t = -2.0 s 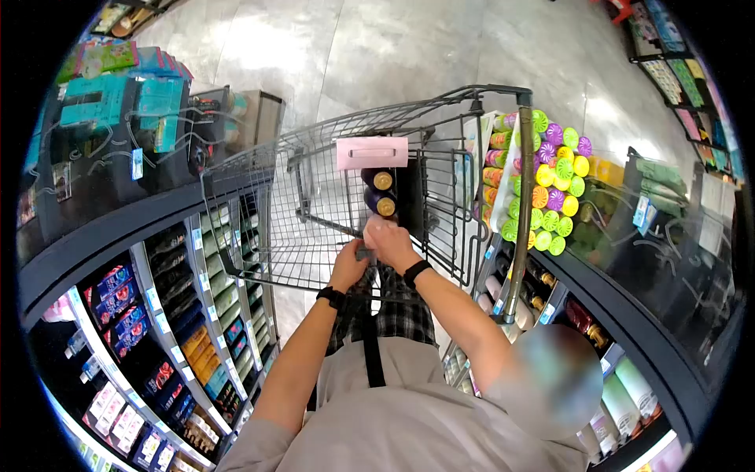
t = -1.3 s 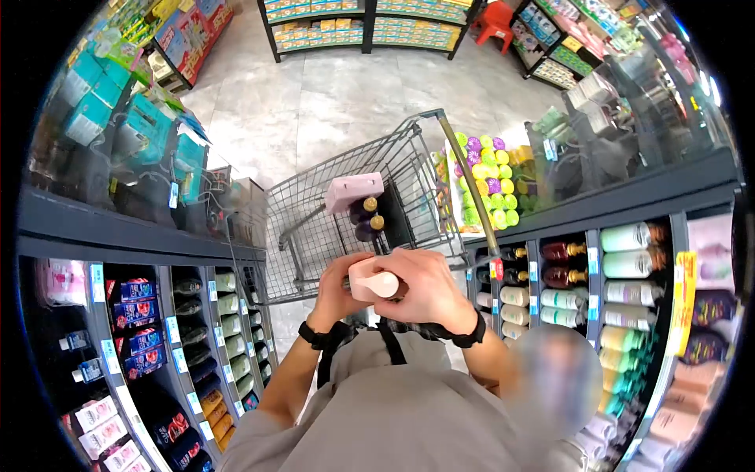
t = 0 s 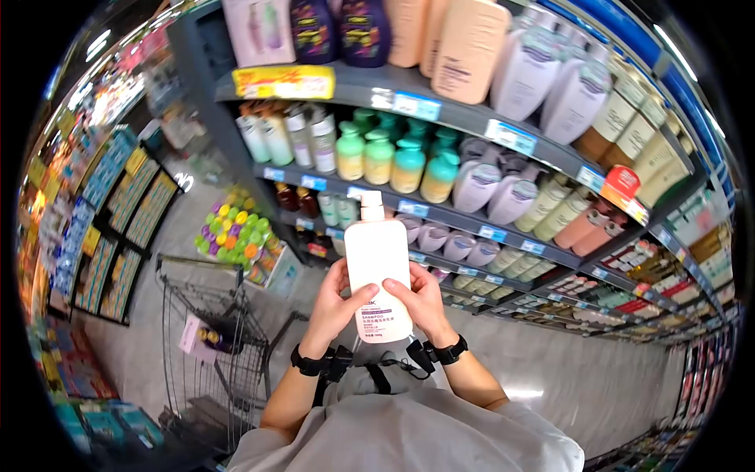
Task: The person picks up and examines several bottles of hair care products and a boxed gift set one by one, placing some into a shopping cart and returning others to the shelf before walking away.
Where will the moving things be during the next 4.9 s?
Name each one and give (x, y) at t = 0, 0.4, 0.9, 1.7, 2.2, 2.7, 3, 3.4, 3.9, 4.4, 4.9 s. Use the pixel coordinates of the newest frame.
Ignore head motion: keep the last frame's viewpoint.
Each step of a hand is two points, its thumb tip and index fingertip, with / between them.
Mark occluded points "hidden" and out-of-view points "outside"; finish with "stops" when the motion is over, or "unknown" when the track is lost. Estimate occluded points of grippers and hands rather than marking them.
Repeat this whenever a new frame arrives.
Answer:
peach pump shampoo bottle: (379, 275) (465, 198) (404, 53) (411, 24) (413, 31) stops
left hand: (375, 284)/(360, 255) (452, 236)/(438, 187) (387, 90)/(371, 50) (399, 41)/(397, 21) (396, 56)/(364, 17) (355, 185)/(345, 166) (320, 268)/(315, 257) (245, 325)/(242, 323) (177, 388)/(184, 391) (190, 384)/(192, 384) (210, 350)/(209, 350)
right hand: (385, 279)/(385, 262) (465, 225)/(480, 189) (406, 88)/(438, 42) (400, 82)/(409, 53) (399, 126)/(404, 104) (381, 242)/(379, 226) (353, 285)/(348, 271) (278, 346)/(269, 336) (216, 386)/(210, 378) (203, 349)/(203, 342) (218, 339)/(212, 329)

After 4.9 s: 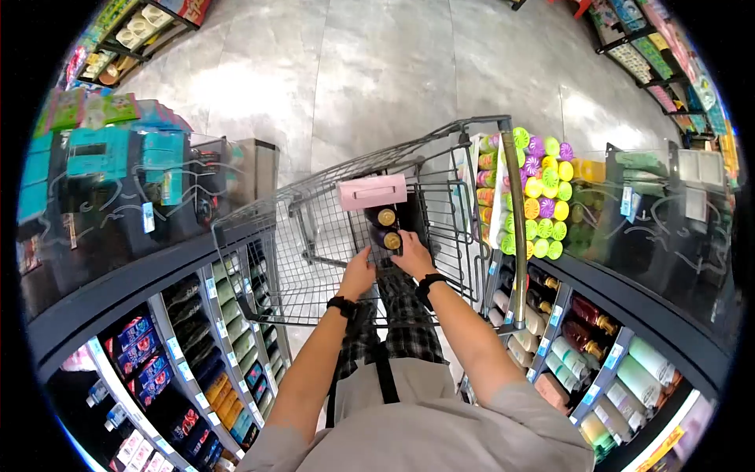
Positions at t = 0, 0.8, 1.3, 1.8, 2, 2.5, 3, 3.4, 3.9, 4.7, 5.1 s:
purple bottle with gold cap: (388, 243) (383, 248) (385, 349) (410, 441) (435, 459) outside outside outside outside hidden outside
left hand: (373, 260)/(369, 242) (375, 265)/(365, 240) (375, 374)/(379, 336) (406, 465)/(422, 446) outside/(452, 464) outside outside outside unknown
right hand: (394, 255)/(402, 231) (387, 254)/(392, 234) (373, 388)/(387, 364) (420, 467)/(430, 450) outside/(453, 467) outside outside outside unknown

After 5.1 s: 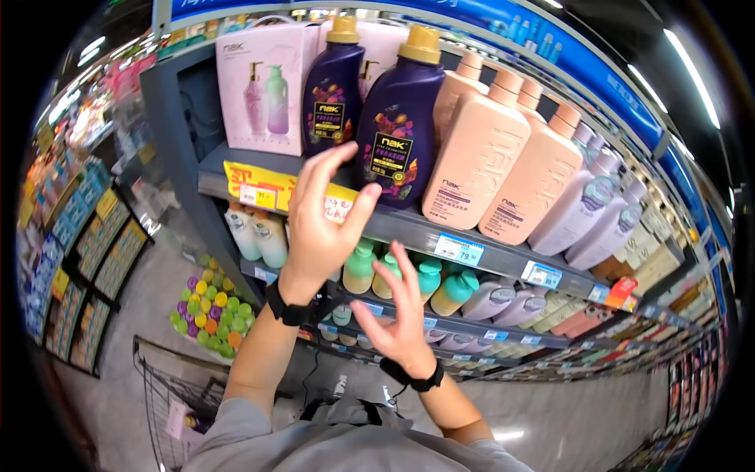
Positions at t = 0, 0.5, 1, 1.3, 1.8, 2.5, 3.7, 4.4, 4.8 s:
purple bottle with gold cap: (202, 423) (202, 423) (202, 423) (202, 423) (202, 423) (205, 425) (170, 458) (205, 434) (268, 368)
left hand: (372, 184)/(352, 145) (314, 340)/(304, 323) (223, 457)/(218, 445) outside/(203, 468) (195, 463)/(196, 461) (205, 435)/(199, 432) (179, 469)/(160, 458) (203, 452)/(198, 432) (247, 384)/(257, 369)
right hand: (356, 302)/(374, 261) (317, 393)/(314, 376) outside/(228, 461) outside/(212, 465) (194, 431)/(192, 419) (199, 425)/(191, 411) (171, 468)/(160, 447) (189, 412)/(186, 401) (289, 407)/(289, 358)

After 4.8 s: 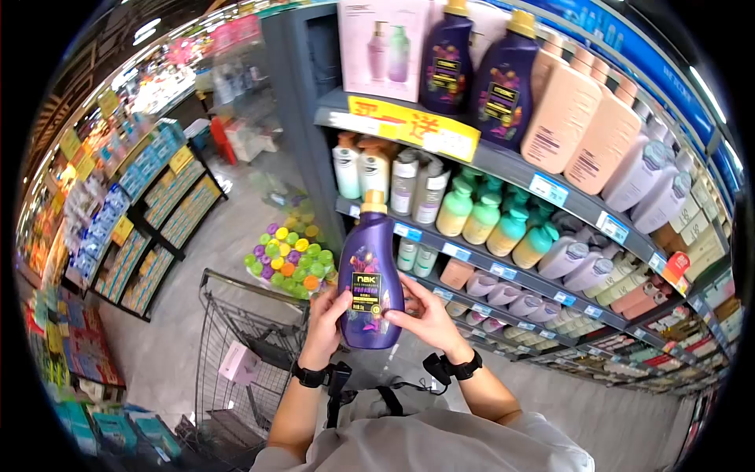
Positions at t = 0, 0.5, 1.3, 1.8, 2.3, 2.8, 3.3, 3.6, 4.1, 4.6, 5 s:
purple bottle with gold cap: (370, 277) (430, 158) (457, 68) (446, 62) stops
left hand: (348, 289)/(358, 279) (416, 203)/(401, 153) (425, 93)/(420, 62) (422, 84)/(415, 61) (378, 183)/(373, 161) (326, 321)/(314, 304) (246, 396)/(237, 382) (219, 413)/(214, 404) (219, 392)/(207, 389) (236, 378)/(218, 367) (226, 383)/(214, 372)
right hand: (387, 314)/(394, 269) (437, 213)/(465, 159) (435, 109)/(462, 70) (397, 124)/(415, 80) (400, 230)/(411, 202) (339, 341)/(333, 319) (256, 394)/(248, 378) (241, 400)/(234, 384) (242, 354)/(230, 343) (248, 349)/(232, 337) (240, 353)/(229, 341)

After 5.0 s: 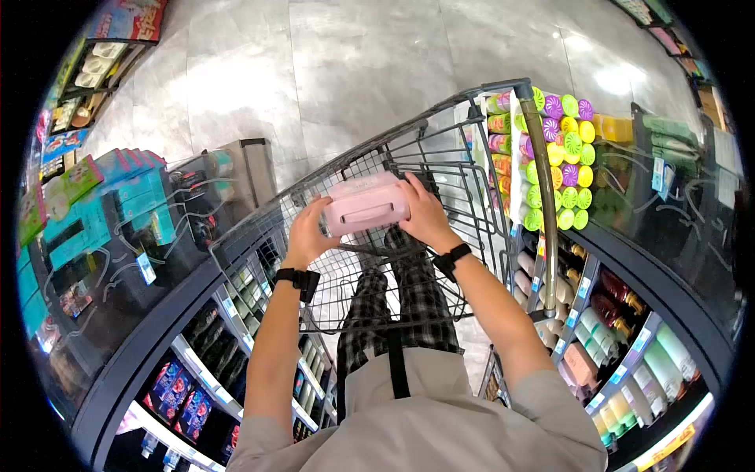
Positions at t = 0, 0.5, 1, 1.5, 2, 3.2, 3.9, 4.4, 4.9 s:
pink boxed gift set: (366, 204) (352, 401) (398, 451) (502, 428) (583, 469) hidden hidden hidden hidden
left hand: (336, 233)/(326, 197) (305, 407)/(244, 354) (364, 457)/(349, 429) (486, 452)/(496, 426) outside/(599, 460) unknown
right hand: (404, 218)/(403, 180) (411, 443)/(450, 386) (424, 466)/(486, 444) (522, 442)/(532, 412) outside unknown

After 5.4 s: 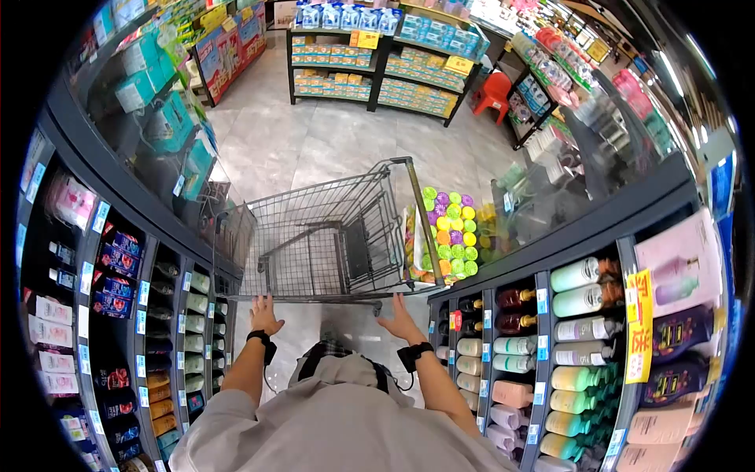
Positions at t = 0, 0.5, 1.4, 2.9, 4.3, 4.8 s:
left hand: (284, 320)/(268, 291) (274, 319)/(269, 299) (328, 393)/(318, 393) outside outside unknown
right hand: (376, 317)/(395, 288) (361, 309)/(363, 297) (388, 333)/(394, 332) outside unknown

